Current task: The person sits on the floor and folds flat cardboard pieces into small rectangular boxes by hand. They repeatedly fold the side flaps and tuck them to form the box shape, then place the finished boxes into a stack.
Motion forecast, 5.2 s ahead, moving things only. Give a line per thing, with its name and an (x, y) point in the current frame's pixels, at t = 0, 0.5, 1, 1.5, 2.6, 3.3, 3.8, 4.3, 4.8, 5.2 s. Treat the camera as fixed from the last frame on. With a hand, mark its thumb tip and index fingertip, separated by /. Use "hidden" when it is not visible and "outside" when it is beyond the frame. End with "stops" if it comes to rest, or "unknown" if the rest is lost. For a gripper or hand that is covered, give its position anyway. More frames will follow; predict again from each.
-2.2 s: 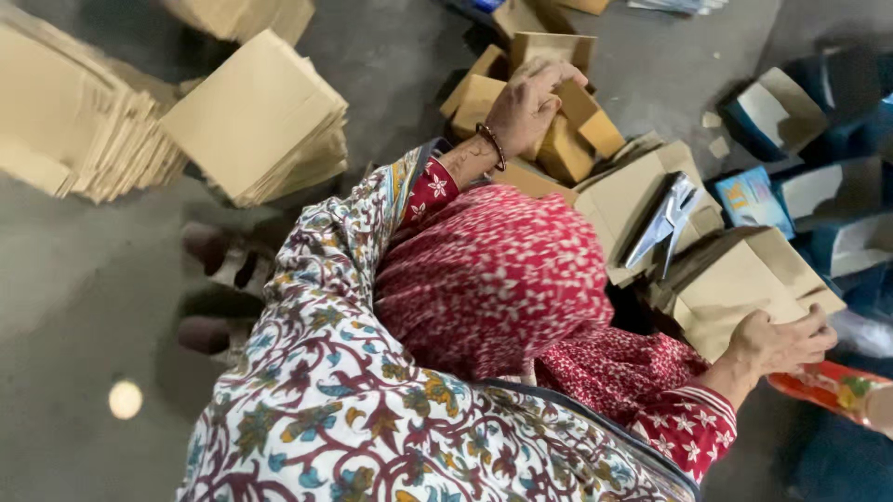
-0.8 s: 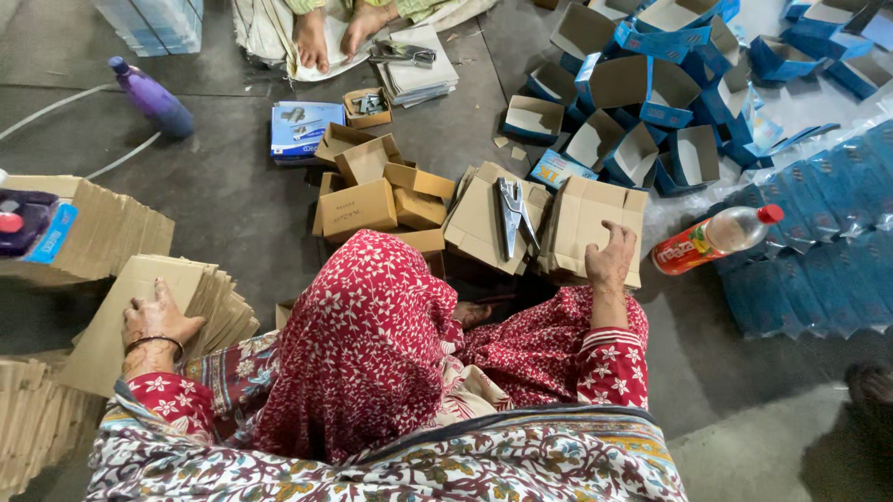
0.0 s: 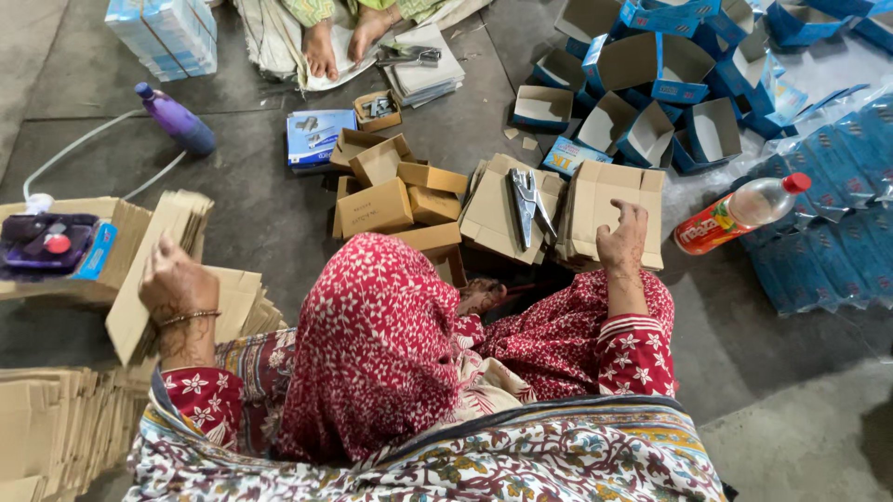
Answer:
thick stack of flat cardboard blanks: (156, 272) (487, 139) (523, 224) (523, 218) (492, 253) stops
left hand: (183, 253)/(164, 227) (476, 186)/(511, 172) (492, 275)/(524, 268) (458, 250)/(450, 206) (454, 260)/(444, 232) (451, 257)/(441, 233) (453, 253)/(441, 235) (453, 258)/(442, 237) (452, 251)/(445, 232) (447, 240)/(436, 223)
right hand: (604, 221)/(613, 190) (601, 209)/(597, 195) (564, 208)/(556, 185) (562, 208)/(566, 183) (518, 241)/(538, 212) (522, 245)/(541, 210) (531, 238)/(539, 209) (527, 247)/(538, 215) (531, 239)/(537, 214) (514, 232)/(509, 231)

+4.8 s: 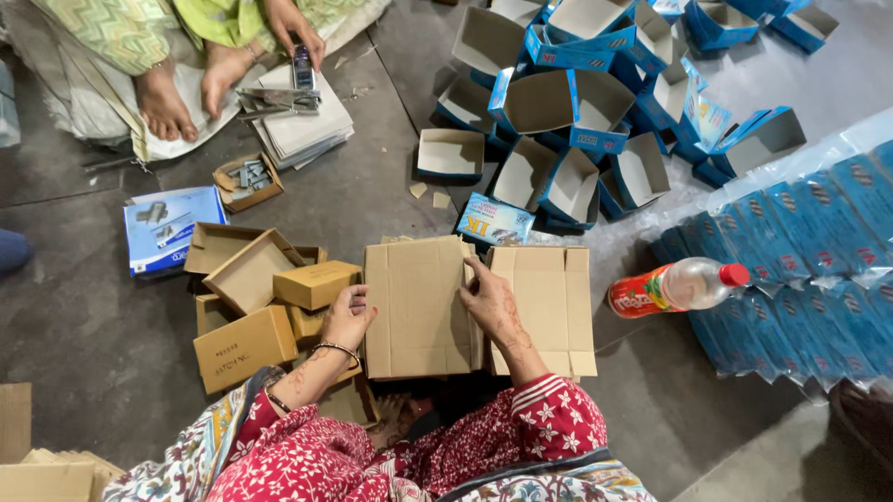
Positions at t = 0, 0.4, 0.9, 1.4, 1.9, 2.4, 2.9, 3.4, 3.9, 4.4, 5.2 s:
thin bunch of creased cardboard blanks: (416, 307) (410, 307) (444, 269) (450, 277) (481, 264) (431, 335) (426, 339) (418, 346) (417, 338) (449, 302) (414, 226)
left hand: (378, 307)/(368, 284) (370, 299)/(356, 277) (391, 294)/(388, 260) (402, 301)/(388, 267) (428, 321)/(428, 276) (386, 305)/(395, 260) (396, 287)/(398, 271) (382, 281)/(380, 272) (379, 301)/(374, 299) (333, 265)/(308, 209) (377, 278)/(373, 263)
right hand: (462, 290)/(466, 259) (441, 288)/(437, 282) (472, 281)/(473, 263) (475, 297)/(474, 276) (490, 264)/(494, 242) (477, 316)/(461, 262) (470, 290)/(466, 250) (461, 295)/(459, 285) (450, 284)/(450, 269) (490, 259)/(469, 251) (458, 271)/(447, 262)

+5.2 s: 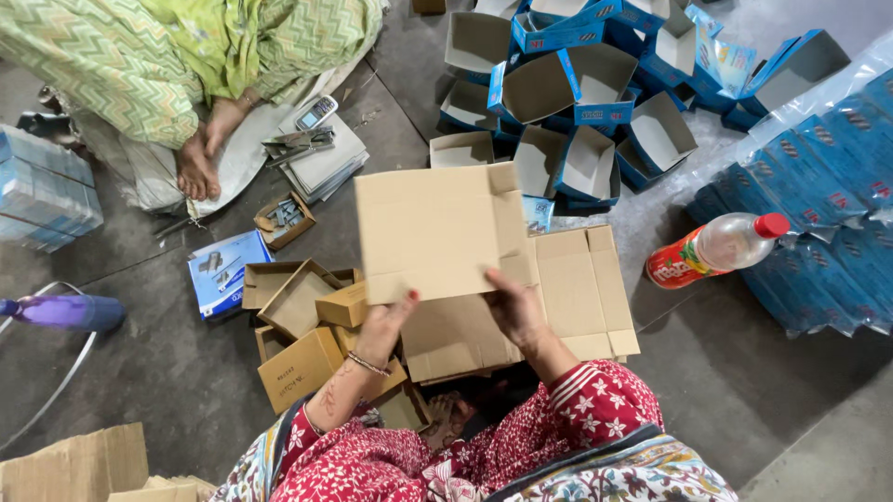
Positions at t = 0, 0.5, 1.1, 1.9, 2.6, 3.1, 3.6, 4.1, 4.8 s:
thin bunch of creased cardboard blanks: (441, 233) (432, 311) (445, 327) (450, 336) (584, 277) (582, 283) (583, 290) (581, 281) (581, 281)
left hand: (413, 288)/(409, 275) (382, 287)/(382, 278) (405, 293)/(396, 272) (407, 300)/(396, 282) (412, 307)/(410, 285) (350, 275)/(362, 259) (392, 298)/(398, 285) (420, 320)/(403, 293) (429, 319)/(415, 290)
right hand: (490, 269)/(478, 262) (505, 272)/(483, 248) (489, 285)/(486, 269) (484, 294)/(477, 257) (626, 236)/(627, 202) (614, 245)/(612, 214) (619, 257)/(642, 226) (480, 300)/(475, 270) (474, 301)/(481, 252)

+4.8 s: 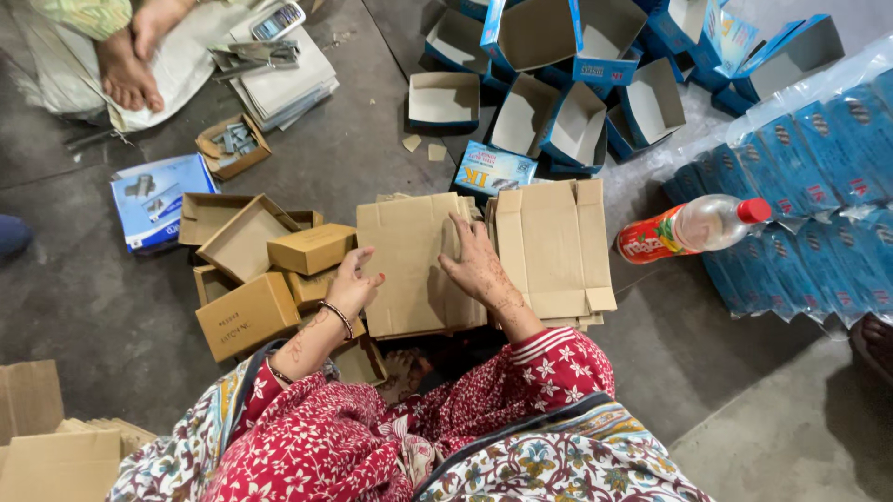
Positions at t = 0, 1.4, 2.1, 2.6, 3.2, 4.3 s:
thin bunch of creased cardboard blanks: (414, 265) (414, 235) (429, 251) (431, 300) (428, 294) (394, 173)
left hand: (390, 272)/(377, 240) (368, 239)/(364, 209) (385, 254)/(363, 185) (395, 255)/(389, 222) (386, 239)/(376, 208) (368, 226)/(369, 212)
right hand: (439, 257)/(452, 208) (456, 238)/(467, 194) (472, 243)/(483, 190) (482, 250)/(477, 211) (481, 247)/(485, 238) (451, 263)/(440, 235)

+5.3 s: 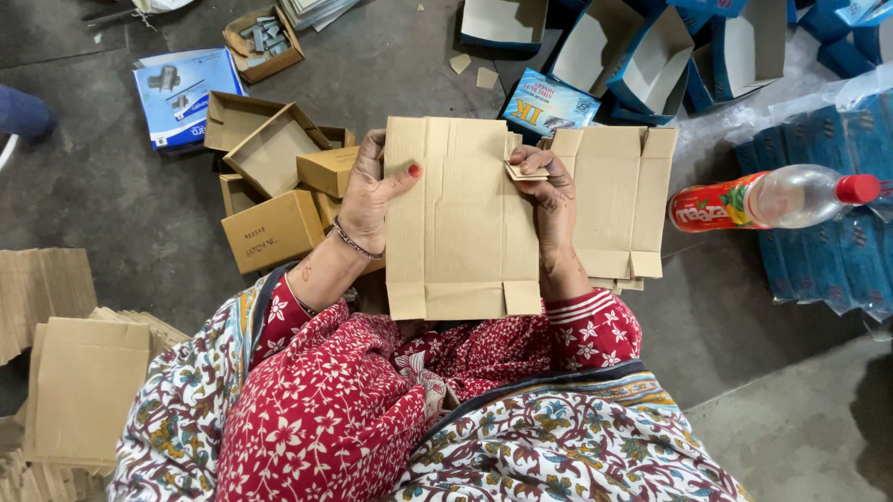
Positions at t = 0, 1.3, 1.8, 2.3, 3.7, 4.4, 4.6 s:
thin bunch of creased cardboard blanks: (462, 219) (607, 200) (617, 200) stops
thin bunch of creased cardboard blanks: hidden (450, 199) (450, 199) (450, 199) (476, 167) (461, 221) (459, 221)
left hand: (419, 168)/(403, 138) (402, 202)/(396, 163) (413, 214)/(401, 175) (414, 220)/(403, 188) (425, 178)/(409, 132) (427, 171)/(430, 168) (425, 170)/(428, 168)
right hand: (520, 186)/(528, 173) (661, 172)/(689, 135) (490, 206)/(499, 164) (487, 200)/(507, 149) (513, 179)/(547, 136) (521, 197)/(520, 148) (522, 196)/(521, 151)

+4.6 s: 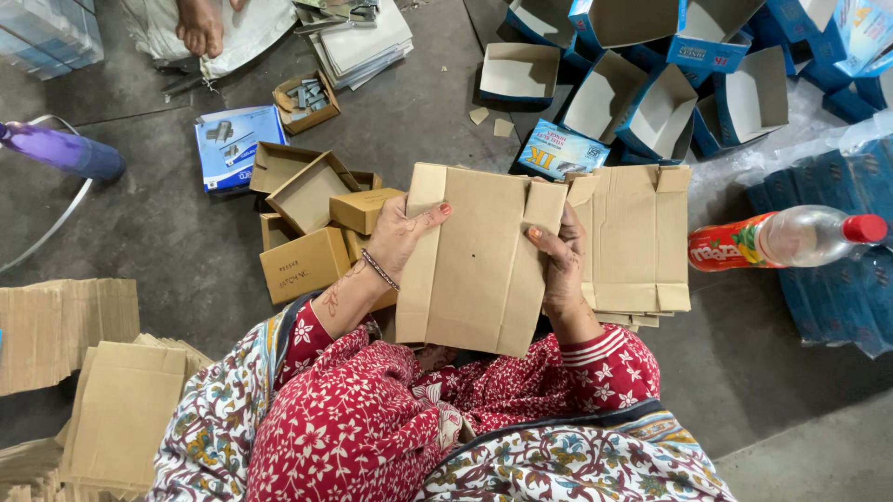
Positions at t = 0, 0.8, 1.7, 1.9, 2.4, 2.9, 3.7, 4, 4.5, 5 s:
thin bunch of creased cardboard blanks: (477, 258) (479, 286) (439, 153) (468, 242) (472, 266) (464, 271) (453, 283) (455, 280) (473, 276) (463, 282)
left hand: (445, 210)/(449, 209) (449, 226)/(436, 219) (373, 181)/(376, 178) (417, 212)/(418, 198) (437, 220)/(433, 192) (426, 214)/(415, 184) (422, 214)/(420, 198) (427, 211)/(420, 193) (432, 219)/(428, 200) (423, 234)/(406, 222)
right hand: (537, 235)/(536, 193) (527, 224)/(534, 207) (497, 244)/(492, 212) (557, 212)/(538, 180) (543, 226)/(543, 203) (524, 219)/(526, 193) (505, 237)/(499, 223) (499, 232)/(493, 220) (511, 218)/(506, 201) (517, 230)/(512, 217)

